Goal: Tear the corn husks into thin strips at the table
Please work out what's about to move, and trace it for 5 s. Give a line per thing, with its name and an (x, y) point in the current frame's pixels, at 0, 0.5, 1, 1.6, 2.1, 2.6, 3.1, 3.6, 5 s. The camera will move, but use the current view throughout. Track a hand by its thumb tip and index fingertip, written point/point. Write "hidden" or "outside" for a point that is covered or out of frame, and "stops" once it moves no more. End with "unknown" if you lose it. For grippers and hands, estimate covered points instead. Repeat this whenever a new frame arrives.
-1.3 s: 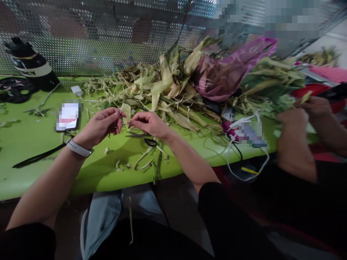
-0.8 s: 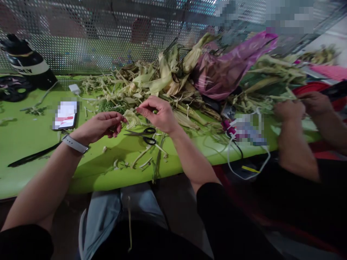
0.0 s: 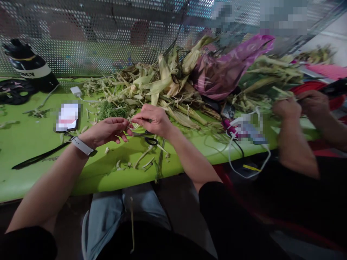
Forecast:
pale green corn husk piece: (132, 127) (135, 127) (132, 118) (134, 106) (126, 116) (131, 122) (129, 119) (138, 128) (126, 118)
left hand: (130, 124)/(130, 127) (133, 130)/(133, 135) (128, 117)/(128, 119) (128, 119)/(129, 120) (123, 117)/(123, 123) (128, 123)/(129, 127) (125, 121)/(125, 126) (139, 138)/(142, 139) (123, 115)/(125, 119)
right hand: (132, 122)/(132, 123) (136, 114)/(137, 115) (136, 113)/(133, 116) (123, 124)/(123, 117) (127, 127)/(127, 127) (134, 116)/(132, 117) (129, 127)/(127, 126) (130, 120)/(133, 124) (130, 123)/(127, 118)

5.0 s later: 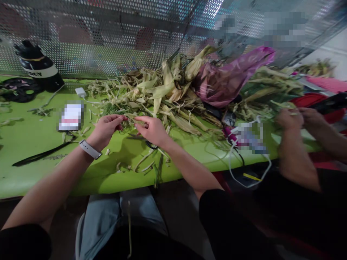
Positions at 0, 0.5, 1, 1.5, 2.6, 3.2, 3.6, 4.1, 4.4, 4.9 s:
pale green corn husk piece: (129, 121) (128, 118) (129, 119) (131, 118) (139, 133) (146, 135) (145, 133) (137, 124) (132, 119) (129, 120)
left hand: (127, 118)/(128, 122) (125, 116)/(126, 119) (128, 120)/(127, 122) (128, 119)/(127, 124) (136, 135)/(138, 138) (141, 143)/(145, 146) (142, 140)/(144, 143) (129, 118)/(129, 121) (124, 116)/(125, 116) (127, 118)/(127, 118)
right hand: (133, 125)/(130, 120) (131, 125)/(129, 111) (127, 127)/(126, 123) (130, 125)/(128, 126) (132, 125)/(132, 126) (134, 121)/(135, 123) (134, 119)/(136, 122) (150, 106)/(143, 104) (134, 123)/(132, 123) (128, 126)/(130, 128)

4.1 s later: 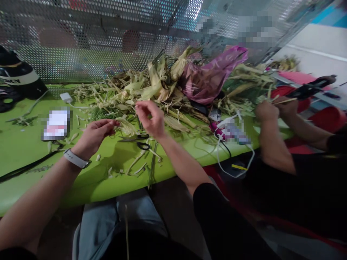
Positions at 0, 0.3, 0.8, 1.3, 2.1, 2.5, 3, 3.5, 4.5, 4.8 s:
pale green corn husk piece: (126, 128) (120, 123) (118, 124) (120, 125) (126, 124) (122, 122) (119, 122) (118, 125) (123, 125) (128, 127)
left hand: (117, 122)/(118, 125) (112, 121)/(113, 120) (114, 122)/(115, 123) (120, 124)/(120, 127) (119, 124)/(119, 128) (120, 123)/(119, 127) (118, 123)/(118, 125) (116, 122)/(116, 122) (118, 122)/(118, 122) (126, 131)/(127, 127)
right hand: (136, 109)/(130, 108) (122, 126)/(121, 127) (117, 131)/(119, 132) (119, 131)/(121, 135) (146, 128)/(163, 99) (119, 124)/(123, 126) (120, 130)/(122, 135) (115, 137)/(115, 131) (122, 122)/(122, 124) (125, 119)/(126, 122)

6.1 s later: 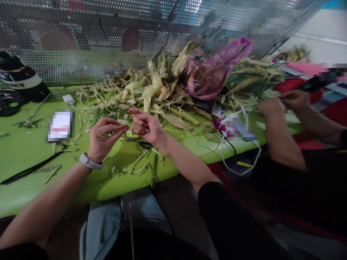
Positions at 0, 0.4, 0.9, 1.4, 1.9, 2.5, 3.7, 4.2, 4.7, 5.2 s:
pale green corn husk piece: (130, 131) (128, 130) (123, 139) (123, 145) (121, 139) (125, 135) (119, 140) (125, 135) (127, 135) (129, 135)
left hand: (126, 130)/(124, 128) (133, 144)/(137, 143) (129, 133)/(129, 133) (132, 141)/(130, 143) (125, 133)/(124, 134) (123, 133)/(123, 130) (123, 135)/(123, 131) (123, 132)/(125, 124) stops
right hand: (134, 118)/(130, 112) (133, 115)/(129, 111) (131, 114)/(130, 112) (124, 120)/(125, 114) (122, 124)/(133, 131) (131, 136)/(125, 131) (128, 140)/(127, 137) (126, 131)/(123, 131) (128, 128)/(127, 127) (128, 130)/(128, 130)

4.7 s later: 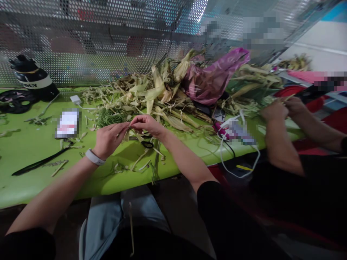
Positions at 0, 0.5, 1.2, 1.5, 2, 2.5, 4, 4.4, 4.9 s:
left hand: (128, 130)/(130, 125) (129, 131)/(131, 125) (128, 130)/(131, 123) (129, 129)/(130, 125) (122, 120)/(122, 124) (129, 127)/(125, 131) (132, 129)/(130, 127) (131, 132)/(131, 132) (131, 135)/(131, 130)
right hand: (132, 127)/(131, 126) (132, 129)/(132, 129) (131, 126)/(134, 126) (139, 126)/(141, 127) (135, 118)/(138, 120) (133, 125)/(138, 126) (135, 133)/(133, 131) (138, 132)/(136, 132) (134, 139)/(130, 131)

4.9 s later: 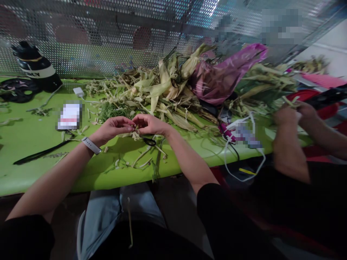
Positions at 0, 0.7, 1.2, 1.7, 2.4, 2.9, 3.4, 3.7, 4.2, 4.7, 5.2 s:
pale green corn husk piece: (136, 134) (127, 131) (128, 129) (130, 128) (133, 128) (130, 128) (133, 128) stops
left hand: (133, 130)/(134, 125) (131, 127)/(130, 121) (130, 126)/(129, 122) stops
right hand: (137, 134)/(133, 126) (137, 130)/(137, 127) (138, 128)/(135, 127) (132, 124)/(129, 124) (136, 120)/(134, 119) (132, 125)/(131, 123) (132, 124)/(130, 122) (135, 120)/(135, 120) (139, 121)/(139, 124) (136, 122)/(132, 120) (135, 122)/(136, 122)

